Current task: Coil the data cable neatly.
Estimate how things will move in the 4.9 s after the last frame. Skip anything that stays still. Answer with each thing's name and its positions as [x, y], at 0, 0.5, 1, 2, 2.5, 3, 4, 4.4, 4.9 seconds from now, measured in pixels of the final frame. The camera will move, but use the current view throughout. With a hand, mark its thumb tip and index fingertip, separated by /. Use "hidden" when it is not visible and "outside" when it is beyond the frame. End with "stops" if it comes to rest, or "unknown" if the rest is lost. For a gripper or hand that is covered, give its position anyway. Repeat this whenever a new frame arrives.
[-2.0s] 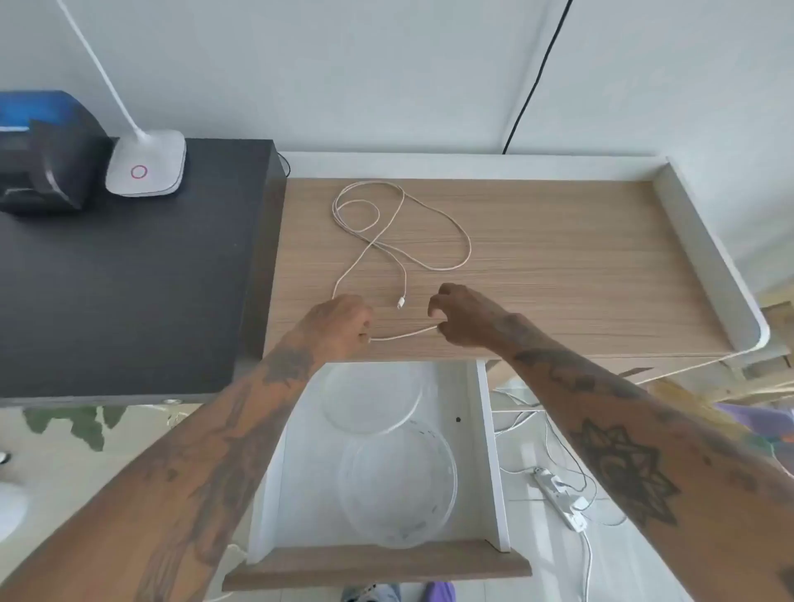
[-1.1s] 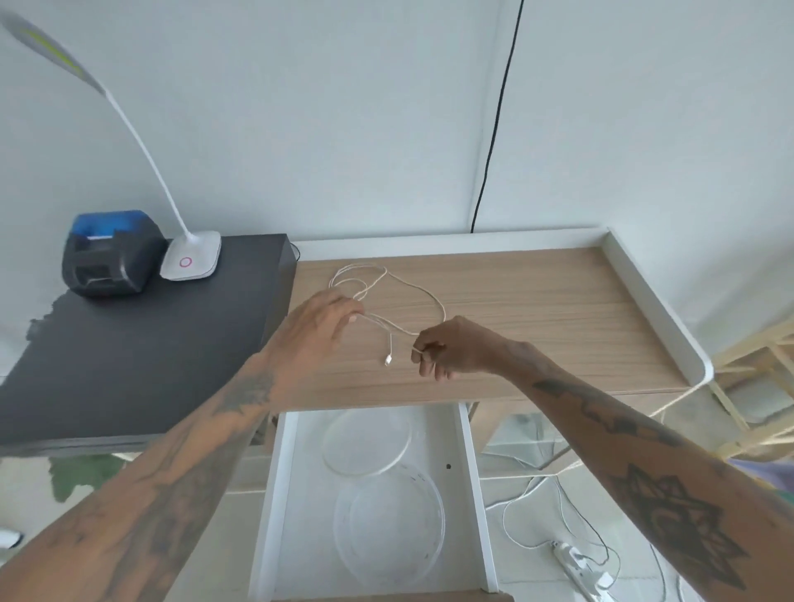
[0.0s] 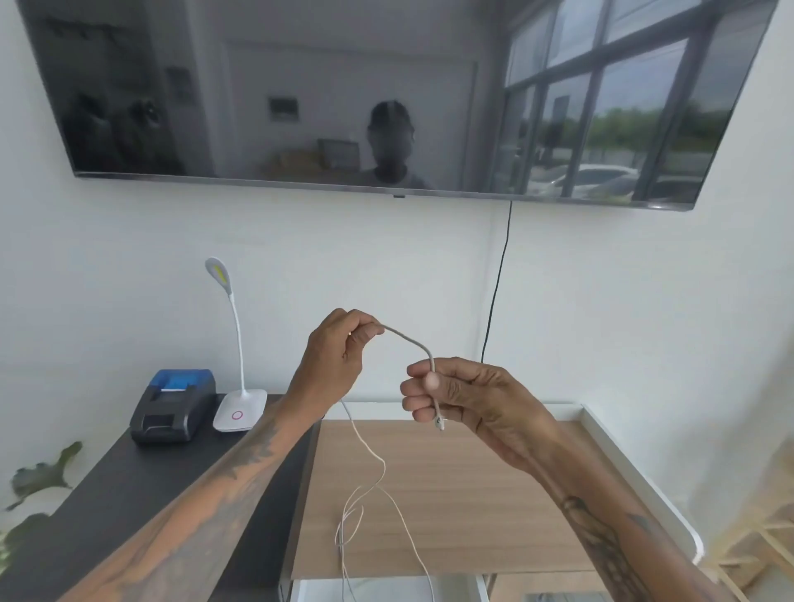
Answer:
white data cable: [370, 465] [394, 454] [404, 443] [468, 445] [441, 468] [483, 393] [444, 440] [457, 480] [488, 469]
left hand: [367, 324]/[376, 331] [414, 404]/[425, 415] [399, 387]/[397, 397] [422, 418]/[424, 444] [437, 459]/[421, 455] [462, 482]/[463, 499] [438, 465]/[418, 479] [415, 466]/[414, 472] [416, 524]/[416, 497]
right hand: [424, 378]/[405, 372] [457, 321]/[435, 312] [430, 434]/[419, 453] [467, 421]/[432, 419] [440, 452]/[443, 489] [476, 392]/[457, 380] [447, 435]/[447, 455] [457, 487]/[458, 513] [505, 447]/[488, 466]

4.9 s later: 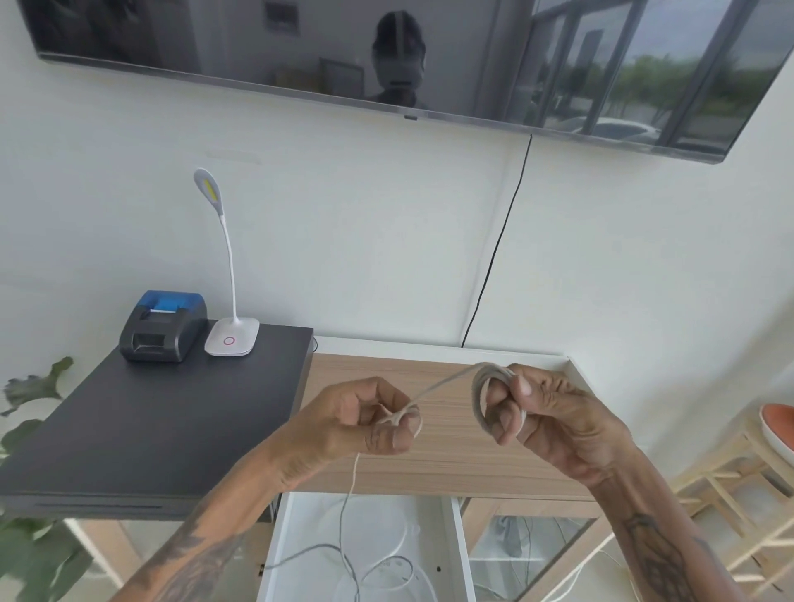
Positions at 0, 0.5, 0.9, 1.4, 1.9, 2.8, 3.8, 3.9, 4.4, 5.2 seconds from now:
white data cable: [489, 397] [475, 362] [437, 394] [447, 401] [480, 365] [460, 412] [417, 407] [421, 379] [419, 361] [441, 367]
left hand: [411, 444]/[412, 421] [445, 414]/[460, 431] [395, 366]/[404, 410] [411, 321]/[413, 348] [459, 434]/[456, 449] [427, 395]/[425, 404] [412, 357]/[412, 362] [408, 340]/[414, 346] [418, 349]/[403, 369] [435, 414]/[420, 432]
right hand: [511, 376]/[489, 394] [500, 328]/[475, 323] [443, 398]/[440, 417] [471, 363]/[432, 399] [473, 380]/[459, 379] [457, 393]/[457, 428] [422, 377]/[402, 409] [431, 354]/[403, 374] [417, 334]/[412, 368] [437, 352]/[436, 376]

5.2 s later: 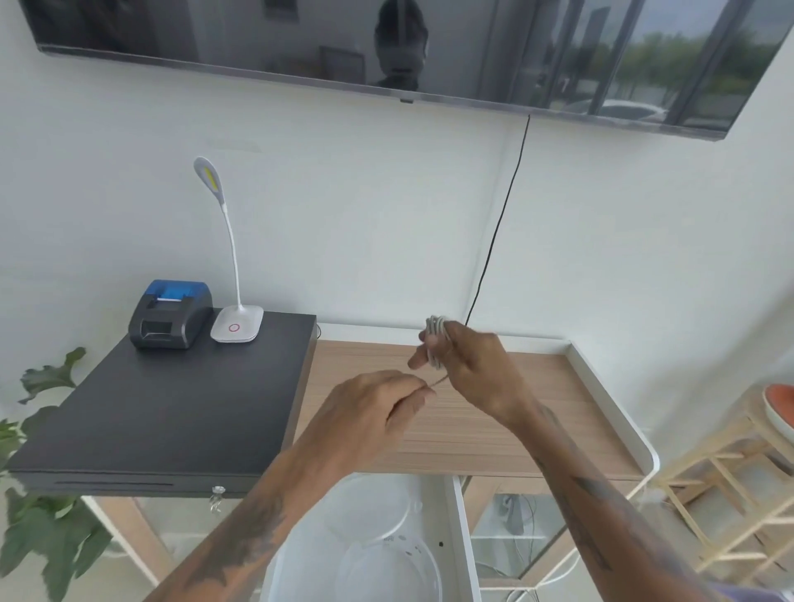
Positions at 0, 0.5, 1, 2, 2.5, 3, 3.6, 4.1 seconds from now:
white data cable: [435, 343] [418, 382] [429, 365] [416, 385] [420, 391] [408, 413] [383, 447] [391, 448]
left hand: [429, 387]/[415, 405] [401, 345]/[404, 351] [410, 374]/[415, 408] [396, 378]/[392, 390] [387, 394]/[398, 403] [417, 427]/[414, 416] [382, 438]/[386, 438] [369, 459]/[387, 456]
right hand: [432, 329]/[431, 353] [421, 346]/[410, 396] [445, 325]/[421, 366] [400, 358]/[401, 378] [418, 359]/[422, 385] [406, 383]/[409, 404] [383, 430]/[381, 446] [396, 417]/[380, 444]

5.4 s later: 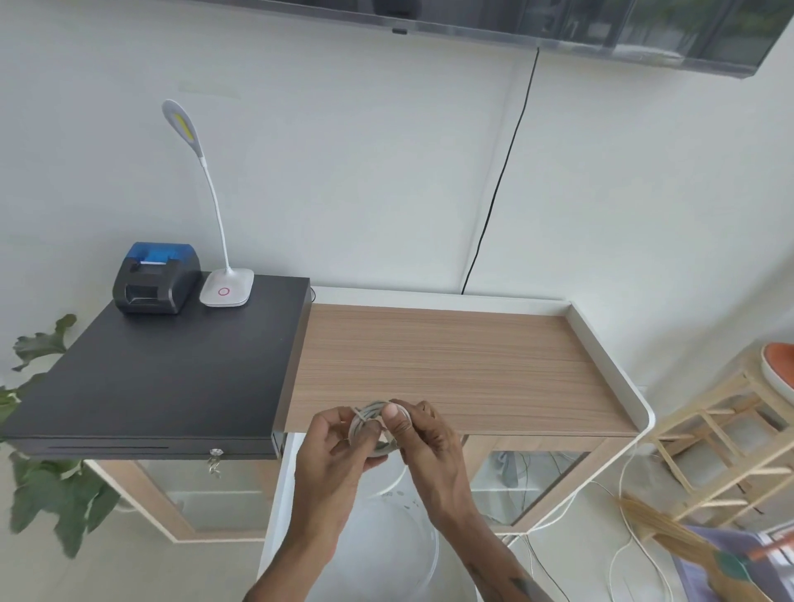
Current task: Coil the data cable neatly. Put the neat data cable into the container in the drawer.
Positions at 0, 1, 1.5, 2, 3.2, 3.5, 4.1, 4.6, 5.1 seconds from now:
white data cable: [378, 427] [396, 489] [386, 531] [383, 518] [370, 494] stops
round translucent plastic lid: [378, 472] [378, 472] [378, 472] [378, 472] [385, 494] [389, 499] [381, 503] stops
round clear plastic container: [387, 544] [387, 544] [387, 544] [387, 544] [387, 544] [387, 517] [380, 516] stops
left hand: [383, 420]/[365, 417] [386, 492]/[385, 491] [374, 560]/[380, 556] [374, 539]/[378, 534] [323, 511]/[320, 505] [351, 493]/[341, 493] [342, 501]/[335, 497] [335, 501]/[326, 503] [336, 502]/[335, 469]
right hand: [389, 404]/[371, 415] [408, 480]/[397, 486] [401, 547]/[396, 536] [412, 501]/[408, 498] [428, 513]/[430, 494] [429, 514]/[438, 511] [433, 517]/[431, 510] [417, 498]/[426, 507] [420, 508]/[433, 507]

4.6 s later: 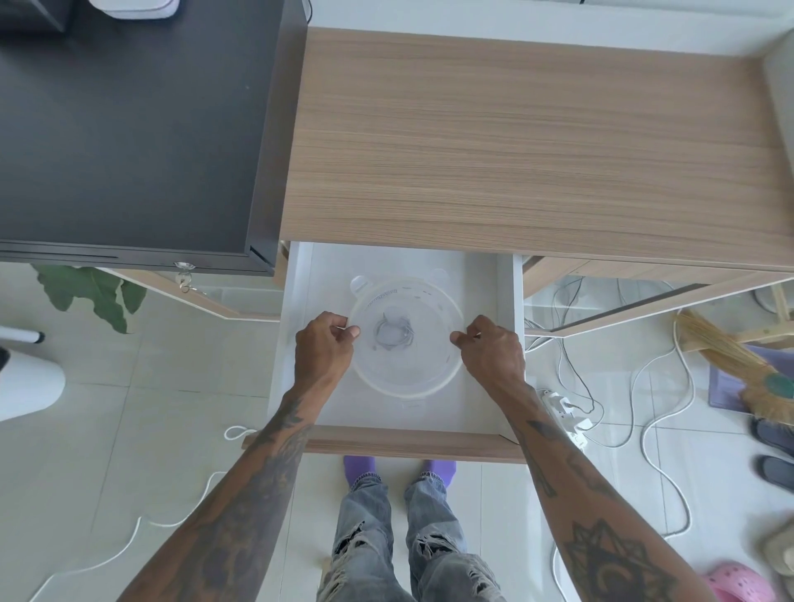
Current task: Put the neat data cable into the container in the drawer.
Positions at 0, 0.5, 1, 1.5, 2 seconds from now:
left hand: [354, 326]/[345, 325] [356, 325]/[355, 287] [355, 330]/[317, 332] [356, 337]/[353, 354] [401, 423]/[394, 366]
right hand: [458, 330]/[468, 338] [462, 340]/[478, 338] [453, 334]/[451, 265] [461, 319]/[437, 284] [457, 322]/[439, 288]

